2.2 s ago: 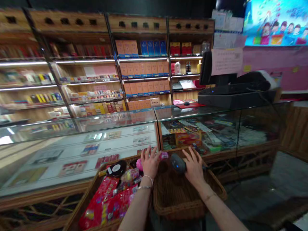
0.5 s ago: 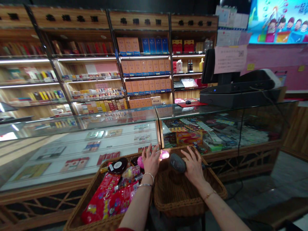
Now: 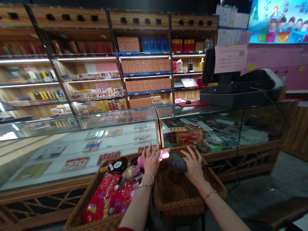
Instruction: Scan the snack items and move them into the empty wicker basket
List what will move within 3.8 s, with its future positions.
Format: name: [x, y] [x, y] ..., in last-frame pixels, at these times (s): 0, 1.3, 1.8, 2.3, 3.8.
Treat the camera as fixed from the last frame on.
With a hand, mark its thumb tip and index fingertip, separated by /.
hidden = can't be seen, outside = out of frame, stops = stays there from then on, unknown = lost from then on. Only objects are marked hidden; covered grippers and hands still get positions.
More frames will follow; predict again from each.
gray handheld barcode scanner: [177, 163] [177, 162] [178, 161] [177, 159] [198, 153]
pink candy toy: [153, 158] [153, 158] [153, 157] [152, 155] [140, 164]
left hand: [159, 158]/[162, 152] [159, 157]/[162, 152] [160, 157]/[162, 151] [156, 158]/[156, 149] [159, 189]/[155, 171]
right hand: [187, 165]/[181, 161] [186, 164]/[180, 159] [187, 163]/[181, 158] [185, 162]/[180, 157] [202, 159]/[203, 156]

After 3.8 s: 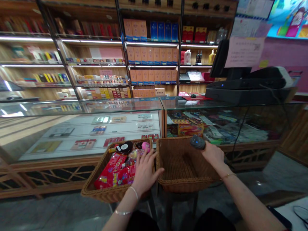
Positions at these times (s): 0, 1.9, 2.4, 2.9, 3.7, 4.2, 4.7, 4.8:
gray handheld barcode scanner: [198, 142] hidden hidden hidden [211, 153] [210, 154] [206, 145] [203, 138]
wicker basket of assorted snacks: [120, 172] hidden hidden [193, 187] [186, 172] stops
brown wicker basket: [188, 164] hidden hidden [188, 151] [112, 165] [122, 174] [125, 172] [122, 171]

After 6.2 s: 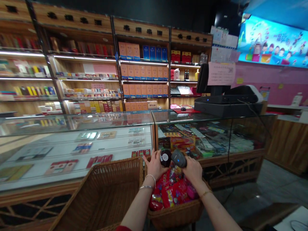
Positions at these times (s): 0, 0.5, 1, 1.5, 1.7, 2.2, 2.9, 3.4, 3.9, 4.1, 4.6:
gray handheld barcode scanner: [179, 158] [178, 163] [176, 165] [174, 165] [174, 165] [174, 164] [174, 164] [174, 164] [175, 159] [173, 158] [161, 160]
round black snack with white label: [166, 158] [165, 157] [165, 157] [165, 157] [165, 157] [164, 157] [164, 157] [164, 157] [162, 151] [160, 149] [148, 155]
right hand: [185, 164]/[183, 158] [183, 167]/[181, 159] [182, 168]/[179, 163] [180, 168]/[178, 163] [180, 169]/[178, 163] [180, 167]/[178, 163] [181, 168]/[178, 164] [181, 167]/[178, 163] [181, 162]/[180, 159] [179, 162]/[178, 159] [168, 163]/[166, 160]

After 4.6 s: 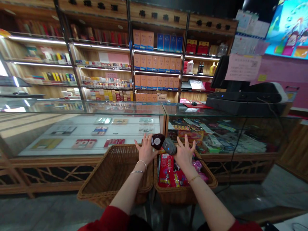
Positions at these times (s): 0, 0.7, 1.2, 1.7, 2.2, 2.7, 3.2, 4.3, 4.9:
gray handheld barcode scanner: [169, 147] [166, 150] [168, 151] [170, 150] [175, 148] [181, 149] [180, 151] [179, 152] [176, 152]
round black snack with white label: [157, 141] [137, 148] [133, 156] [128, 164] [124, 173] stops
left hand: [157, 149]/[152, 135] [138, 156]/[130, 142] [134, 160]/[122, 147] [138, 154]/[125, 144] [147, 151]/[137, 141] [161, 152]/[157, 143] [162, 150]/[160, 150] [160, 152]/[160, 150] [161, 150]/[162, 145]
right hand: [176, 150]/[174, 147] [170, 153]/[170, 151] [173, 154]/[171, 152] [175, 153]/[174, 151] [179, 152]/[178, 150] [186, 154]/[184, 151] [186, 155]/[183, 151] [186, 156]/[183, 151] [184, 155]/[180, 152]

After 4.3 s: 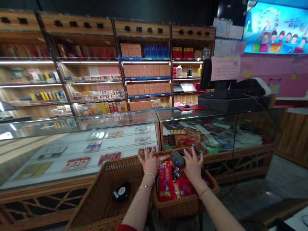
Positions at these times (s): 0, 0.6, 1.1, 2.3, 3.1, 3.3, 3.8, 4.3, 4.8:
left hand: [158, 162]/[158, 160] [159, 159]/[159, 154] [159, 159]/[160, 154] [159, 159]/[160, 154] [158, 158]/[160, 155] [158, 158]/[160, 155] [159, 158]/[160, 154] [159, 158]/[160, 153] [157, 157]/[157, 152]
right hand: [185, 163]/[181, 158] [182, 162]/[178, 159] stops

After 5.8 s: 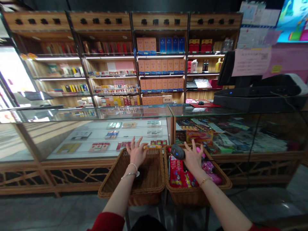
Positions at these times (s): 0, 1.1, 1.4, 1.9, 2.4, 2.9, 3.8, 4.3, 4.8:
gray handheld barcode scanner: [178, 152] [184, 151] [186, 150] [189, 151] [192, 151] [199, 148] [199, 150] [195, 150] [193, 150]
thin yellow snack stick: [153, 147] [141, 162] [138, 166] stops
red snack packet: [176, 169] [176, 169] [176, 169] [176, 169] [177, 159] [183, 148] [178, 153] [179, 149] [178, 148]
left hand: [147, 149]/[147, 145] [153, 148]/[148, 139] [161, 150]/[155, 140] [178, 158]/[166, 152] [185, 163]/[171, 158] [188, 151]/[178, 145] [175, 159]/[174, 150] [175, 155]/[177, 144] [176, 155]/[178, 144]
right hand: [185, 155]/[181, 151] [190, 156]/[187, 151] [193, 155]/[190, 150] [198, 156]/[194, 151] [200, 156]/[196, 150] [207, 154]/[203, 149] [207, 156]/[203, 150] [201, 154]/[198, 148] [198, 155]/[197, 149]

